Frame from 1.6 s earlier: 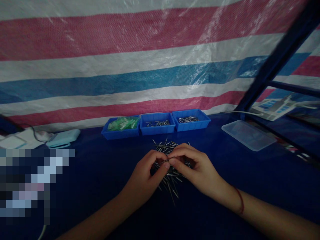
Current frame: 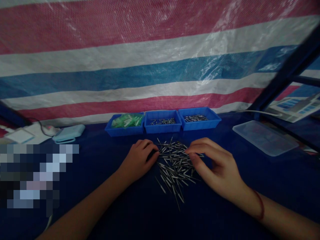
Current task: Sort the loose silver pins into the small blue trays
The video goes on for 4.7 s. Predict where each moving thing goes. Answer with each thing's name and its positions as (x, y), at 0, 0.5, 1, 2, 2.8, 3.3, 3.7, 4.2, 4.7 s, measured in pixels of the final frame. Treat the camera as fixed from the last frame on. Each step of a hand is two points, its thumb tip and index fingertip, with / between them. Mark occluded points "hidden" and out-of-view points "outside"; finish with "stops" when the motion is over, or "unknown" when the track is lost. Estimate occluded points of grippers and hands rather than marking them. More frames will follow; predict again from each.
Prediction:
silver pin: hidden hidden hidden (175, 165) (203, 113) hidden hidden hidden hidden
silver pin: hidden hidden hidden hidden hidden hidden hidden (169, 155) (175, 160)
left hand: (158, 153)/(159, 152) (159, 156)/(156, 158) (155, 154)/(152, 156) (176, 170)/(177, 172) (162, 155)/(164, 146) (157, 151)/(158, 149) (154, 147)/(156, 148) (165, 155)/(168, 157) (173, 163)/(175, 163)
right hand: (192, 155)/(186, 155) (189, 158)/(183, 159) (189, 160)/(182, 161) (180, 165)/(176, 166) (211, 118)/(205, 118) (192, 141)/(186, 135) (182, 158)/(175, 154) (178, 161)/(173, 157) (179, 161)/(173, 160)

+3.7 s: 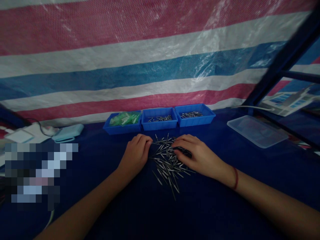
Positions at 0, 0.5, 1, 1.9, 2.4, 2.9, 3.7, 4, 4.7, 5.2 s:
silver pin: hidden (164, 149) (169, 153) (165, 155) (191, 112) hidden hidden hidden hidden hidden
silver pin: hidden hidden hidden hidden hidden hidden (157, 142) (166, 149) (168, 153) (172, 148)
left hand: (150, 143)/(152, 144) (160, 150)/(163, 152) (168, 156)/(170, 156) (166, 157)/(166, 156) (162, 155)/(161, 144) (153, 144)/(156, 142) (155, 143)/(156, 144) (163, 150)/(165, 149) (164, 152)/(167, 151) (163, 151)/(164, 153)
right hand: (176, 152)/(170, 149) (172, 154)/(167, 150) (173, 154)/(167, 153) (174, 153)/(169, 153) (197, 116)/(194, 115) (185, 136)/(182, 130) (174, 151)/(169, 143) (170, 156)/(166, 158) (170, 157)/(167, 162) (174, 151)/(174, 152)

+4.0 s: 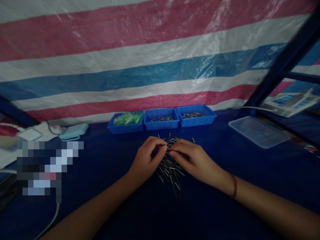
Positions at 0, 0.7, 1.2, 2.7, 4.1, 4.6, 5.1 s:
silver pin: hidden hidden hidden (162, 140) (169, 150) stops
left hand: (164, 148)/(167, 147) (166, 149)/(169, 149) (164, 149)/(166, 151) (158, 142)/(159, 143) (166, 151)/(168, 150) stops
right hand: (172, 153)/(168, 156) (172, 155)/(169, 159) (175, 148)/(175, 149) (177, 144)/(174, 141) (172, 154)/(168, 154) (173, 151)/(170, 154) (175, 149)/(174, 150)

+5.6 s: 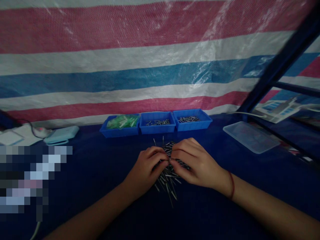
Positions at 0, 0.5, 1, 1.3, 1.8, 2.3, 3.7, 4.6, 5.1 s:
silver pin: hidden hidden hidden (161, 153) (162, 155) (170, 159) hidden hidden hidden
left hand: (166, 162)/(169, 161) (160, 157)/(162, 149) (154, 164)/(157, 165) (159, 156)/(165, 151) (161, 150)/(161, 151) (170, 157)/(173, 165) (163, 160)/(165, 155) (157, 160)/(156, 161) (163, 160)/(165, 156)
right hand: (174, 162)/(172, 162) (199, 123)/(199, 115) (179, 153)/(174, 146) (172, 165)/(165, 154) (170, 166)/(165, 161) (173, 160)/(170, 162) (198, 119)/(200, 116) (169, 163)/(165, 159) (167, 166)/(164, 173)

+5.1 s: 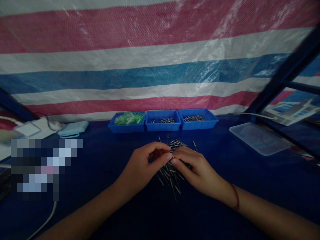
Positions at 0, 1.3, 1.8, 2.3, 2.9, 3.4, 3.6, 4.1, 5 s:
silver pin: (172, 156) (179, 141) hidden hidden hidden hidden hidden hidden hidden
silver pin: hidden hidden hidden (160, 166) (170, 158) (171, 156) (171, 155) (174, 160) hidden
left hand: (169, 155)/(171, 152) (165, 158)/(166, 149) (156, 173)/(160, 174) (155, 164)/(155, 170) (169, 159)/(172, 156) (168, 156)/(170, 156) (167, 155)/(169, 155) (172, 163)/(174, 168) (169, 174)/(172, 170)
right hand: (172, 160)/(169, 168) (185, 143)/(182, 145) (200, 126)/(201, 119) (174, 163)/(172, 155) (172, 163)/(167, 163) (173, 161)/(169, 165) (175, 158)/(172, 160) (179, 161)/(179, 163) (204, 125)/(203, 125)

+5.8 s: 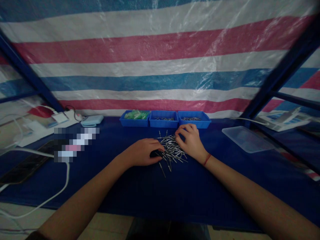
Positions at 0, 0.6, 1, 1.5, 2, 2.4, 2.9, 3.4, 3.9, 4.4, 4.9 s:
silver pin: hidden (157, 148) (164, 146) (164, 146) (162, 144) (160, 143) (161, 145) hidden hidden hidden hidden
silver pin: hidden hidden hidden hidden hidden hidden hidden hidden hidden (160, 150) (162, 144)
left hand: (160, 158)/(164, 155) (155, 148)/(156, 150) (166, 145)/(168, 148) (164, 145)/(169, 148) (163, 146)/(165, 146) (161, 144)/(160, 144) (162, 144)/(160, 144) (159, 145)/(161, 147) (157, 154)/(159, 154) (156, 150)/(157, 153) (161, 146)/(161, 142)
right hand: (177, 135)/(175, 135) (175, 135)/(171, 134) (166, 145)/(164, 142) (166, 146)/(163, 143) (167, 144)/(164, 142) (165, 147)/(161, 146) (167, 147)/(163, 149) (194, 120)/(196, 117) (172, 140)/(169, 138) (165, 152)/(164, 152) (164, 147)/(162, 148)

